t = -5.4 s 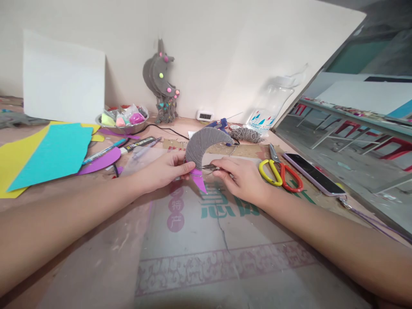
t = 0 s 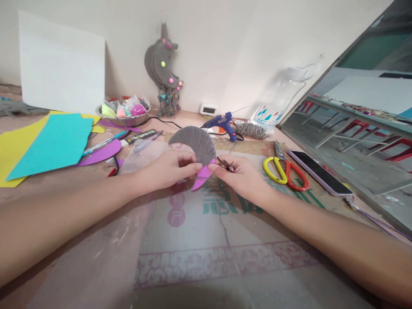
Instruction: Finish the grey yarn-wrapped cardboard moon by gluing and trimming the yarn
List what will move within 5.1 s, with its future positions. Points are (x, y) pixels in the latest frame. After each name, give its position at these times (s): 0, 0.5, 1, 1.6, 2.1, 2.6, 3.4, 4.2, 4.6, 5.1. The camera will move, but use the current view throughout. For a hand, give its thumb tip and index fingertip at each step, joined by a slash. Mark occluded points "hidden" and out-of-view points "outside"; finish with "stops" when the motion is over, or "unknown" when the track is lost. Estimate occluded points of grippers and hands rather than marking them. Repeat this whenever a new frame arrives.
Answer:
small metal thread snips: (226, 166) (224, 166) (221, 168) (217, 169) (216, 170) (216, 170) (218, 171) (218, 172) (219, 171) (216, 173)
left hand: (203, 166)/(193, 178) (200, 167)/(190, 176) (200, 157)/(190, 174) (200, 160)/(189, 176) (201, 161)/(190, 177) stops

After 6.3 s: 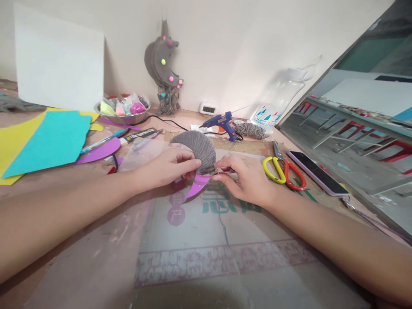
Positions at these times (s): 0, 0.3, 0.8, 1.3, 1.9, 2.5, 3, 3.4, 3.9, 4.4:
small metal thread snips: (217, 172) (215, 172) (219, 170) (226, 165) (227, 162) (226, 165) (228, 158) (230, 158) (229, 160) (226, 170)
left hand: (202, 163)/(192, 178) (202, 163)/(193, 178) (202, 162)/(193, 178) (203, 159)/(193, 175) (207, 168)/(195, 177) (205, 162)/(193, 175) (206, 164)/(194, 175) (206, 163)/(193, 175) (205, 164)/(192, 175) (207, 163)/(201, 169)
right hand: (214, 177)/(216, 168) (211, 178)/(214, 169) (214, 176)/(218, 167) (211, 166)/(215, 175) (213, 163)/(215, 172) (211, 165)/(219, 175) (215, 160)/(214, 160) (216, 161)/(214, 168) (215, 162)/(216, 169) (215, 172)/(215, 170)

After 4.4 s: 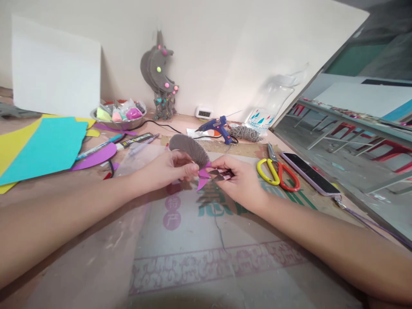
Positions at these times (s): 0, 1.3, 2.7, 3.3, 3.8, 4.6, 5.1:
small metal thread snips: (221, 173) (227, 165) (223, 162) (213, 167) (211, 168) (213, 168) (213, 163)
right hand: (210, 176)/(210, 174) (211, 165)/(207, 167) (213, 162)/(208, 162) (215, 171)/(209, 161) (213, 172)/(207, 164) (212, 173)/(207, 163) (214, 169)/(210, 160)

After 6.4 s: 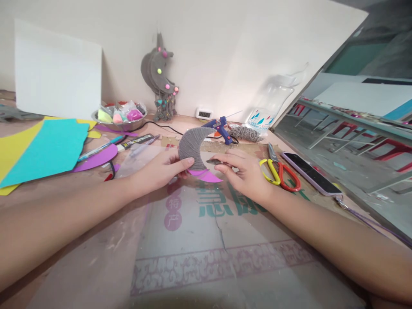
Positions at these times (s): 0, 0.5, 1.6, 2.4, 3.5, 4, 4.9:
grey yarn-wrapped cardboard moon: (189, 147) (190, 148) (190, 149) (197, 145) (190, 146) (197, 150) (198, 152)
small metal thread snips: (216, 162) (212, 166) (214, 166) (223, 160) (227, 164) (222, 166) (223, 163)
left hand: (197, 160)/(191, 173) (197, 161)/(191, 173) (197, 162)/(193, 172) (198, 163)/(193, 173) (192, 153)/(186, 170) (198, 165)/(191, 173) (193, 159)/(193, 173)
right hand: (216, 168)/(211, 161) (214, 171)/(209, 164) (213, 170)/(209, 165) (213, 165)/(216, 169) (214, 165)/(214, 165) (211, 168)/(211, 172) (213, 165)/(217, 174)

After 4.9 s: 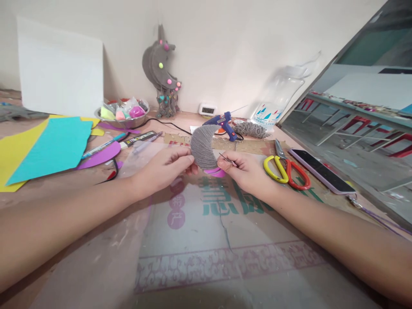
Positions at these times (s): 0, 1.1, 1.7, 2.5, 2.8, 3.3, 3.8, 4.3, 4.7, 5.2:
small metal thread snips: (228, 160) (212, 170) stops
left hand: (196, 156)/(197, 171) (198, 157)/(192, 175) stops
right hand: (218, 162)/(222, 172) (213, 174)/(213, 167) (213, 174)/(212, 168) (213, 175)/(212, 167) (212, 175)/(212, 168) (214, 174)/(214, 167) (214, 174)/(214, 169) (216, 173)/(214, 167) (213, 175)/(213, 168) (212, 174)/(213, 169)

